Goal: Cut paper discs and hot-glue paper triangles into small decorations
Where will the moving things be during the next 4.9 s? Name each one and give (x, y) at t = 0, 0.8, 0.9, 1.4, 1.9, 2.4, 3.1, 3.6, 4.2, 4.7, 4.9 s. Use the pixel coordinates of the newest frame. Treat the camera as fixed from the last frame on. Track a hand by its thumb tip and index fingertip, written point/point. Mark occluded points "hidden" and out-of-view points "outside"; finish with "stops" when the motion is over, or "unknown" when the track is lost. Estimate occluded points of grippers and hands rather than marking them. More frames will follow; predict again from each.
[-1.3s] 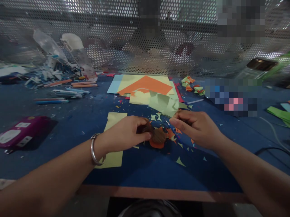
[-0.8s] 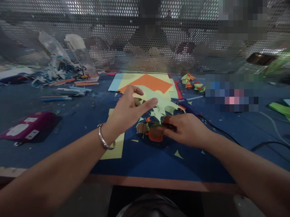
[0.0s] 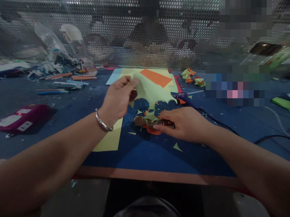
light green paper sheet with cutouts: (150, 92) (118, 96) stops
small brown cardboard disc: (139, 121) (139, 121) (139, 121) (139, 121) (138, 122) (130, 125) (130, 125) (130, 125) (130, 125) hidden hidden
large brown cardboard disc: (153, 124) (153, 124) (153, 124) (153, 124) (153, 124) (155, 123) (162, 113) (166, 116) (159, 117) stops
orange paper disc: (154, 131) (154, 131) (154, 131) (154, 131) (154, 131) (154, 131) (154, 131) (154, 128) (153, 106) stops
left hand: (140, 80)/(135, 83) (116, 80)/(113, 75) (139, 95)/(134, 94) (141, 126)/(141, 116) (140, 126)/(137, 115) (144, 117)/(143, 109) (150, 124)/(149, 119) (149, 124)/(153, 121) (154, 108)/(151, 107) (156, 108)/(155, 107) (155, 109)/(154, 109)
right hand: (155, 125)/(167, 126) (167, 116)/(179, 119) (170, 115)/(182, 118) (175, 117)/(187, 120) (168, 114)/(177, 113) (158, 127)/(164, 124) (168, 110)/(172, 116) (175, 113)/(180, 120) (173, 118)/(172, 119) (166, 112)/(159, 102) (166, 112)/(159, 111)

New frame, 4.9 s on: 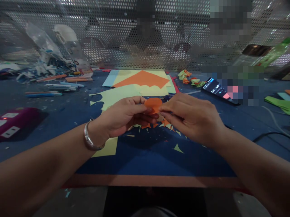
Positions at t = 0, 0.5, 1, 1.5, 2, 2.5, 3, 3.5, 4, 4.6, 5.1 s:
orange paper disc: (153, 105) (154, 112) (157, 114) (157, 112) (156, 113) (156, 114) (160, 112) (156, 108) (154, 114) (159, 116) (150, 109)
left hand: (154, 109)/(153, 110) (156, 114)/(160, 107) (164, 118)/(156, 108) (158, 113)/(156, 107) (161, 118)/(158, 115) (160, 119)/(156, 122) (160, 119)/(157, 123) (160, 113)/(155, 116) (155, 120)/(153, 122) (157, 114)/(156, 107) (155, 108)/(152, 107)
right hand: (166, 112)/(158, 111) (165, 112)/(163, 114) (164, 113)/(164, 115) (163, 112)/(162, 111) (163, 112)/(164, 115) (162, 114)/(162, 117) (164, 118)/(165, 120) (163, 114)/(165, 115) (164, 117)/(165, 121) (165, 117)/(168, 121) (165, 113)/(161, 113)

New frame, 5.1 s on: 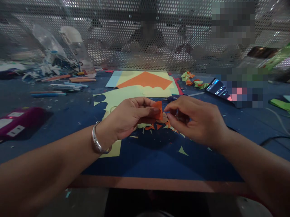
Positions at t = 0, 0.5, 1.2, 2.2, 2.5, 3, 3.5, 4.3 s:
orange paper disc: (157, 110) (157, 111) (161, 114) (159, 115) (159, 116) (159, 118) (159, 116) hidden
left hand: (160, 109)/(157, 109) (162, 111)/(157, 110) (169, 121)/(165, 120) (161, 121)/(159, 123) (162, 122)/(160, 125) (168, 121)/(161, 126) (170, 120)/(162, 126) (169, 117)/(168, 130)
right hand: (171, 115)/(166, 114) (167, 119)/(164, 120) (167, 115)/(168, 118) (164, 117)/(163, 116) (164, 118)/(164, 119) (164, 117)/(165, 119) (164, 118)/(163, 119) (166, 116)/(169, 121)

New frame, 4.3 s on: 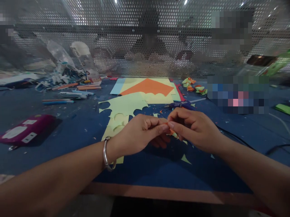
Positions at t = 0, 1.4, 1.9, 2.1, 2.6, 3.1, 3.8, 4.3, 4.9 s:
orange paper disc: hidden (163, 124) (163, 127) (163, 126) (164, 126) (163, 123) (164, 125) (165, 126) (163, 138)
left hand: (171, 126)/(170, 138) (170, 129)/(160, 120) (175, 132)/(162, 124) (174, 131)/(163, 122) (168, 131)/(163, 122) (170, 128)/(162, 126) (171, 129)/(160, 121) (174, 132)/(163, 125) (147, 128)/(142, 126)
right hand: (168, 124)/(171, 129) (167, 123)/(169, 128) (166, 126)/(169, 131) (166, 124)/(169, 131) (168, 119)/(171, 127) (169, 117)/(173, 124) (167, 123)/(169, 128) (168, 125)/(170, 130) (167, 136)/(170, 140)

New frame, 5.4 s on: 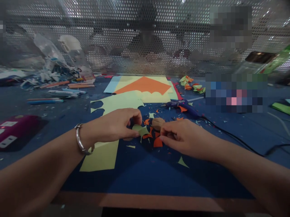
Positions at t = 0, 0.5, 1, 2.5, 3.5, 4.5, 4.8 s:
light green paper disc: (137, 128) (153, 123) (159, 117) (159, 125) (158, 121) (153, 127) (156, 125)
left hand: (139, 133)/(137, 127) (152, 121)/(148, 112) (155, 117)/(152, 110) (162, 127)/(162, 126) (158, 119)/(160, 121) (153, 131)/(153, 123) (149, 123)/(151, 118)
right hand: (163, 139)/(167, 143) (160, 124)/(160, 126) (166, 117)/(169, 123) (164, 124)/(164, 127) (159, 123)/(163, 127) (158, 130)/(161, 135) (158, 126)/(162, 133)

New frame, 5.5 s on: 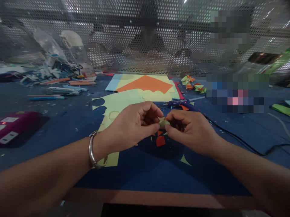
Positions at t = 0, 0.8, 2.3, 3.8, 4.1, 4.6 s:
light green paper disc: (164, 123) (156, 114) (163, 120) (161, 120) (159, 120) (162, 121)
left hand: (163, 128)/(162, 120) (159, 111)/(152, 114) (168, 120)/(165, 119) (166, 115)/(160, 121) (169, 113)/(160, 119) (166, 120)/(163, 119)
right hand: (166, 127)/(169, 132) (170, 120)/(169, 120) (168, 121)/(168, 124) (168, 121)/(168, 125) (166, 126)/(165, 126) (166, 124)/(166, 127)

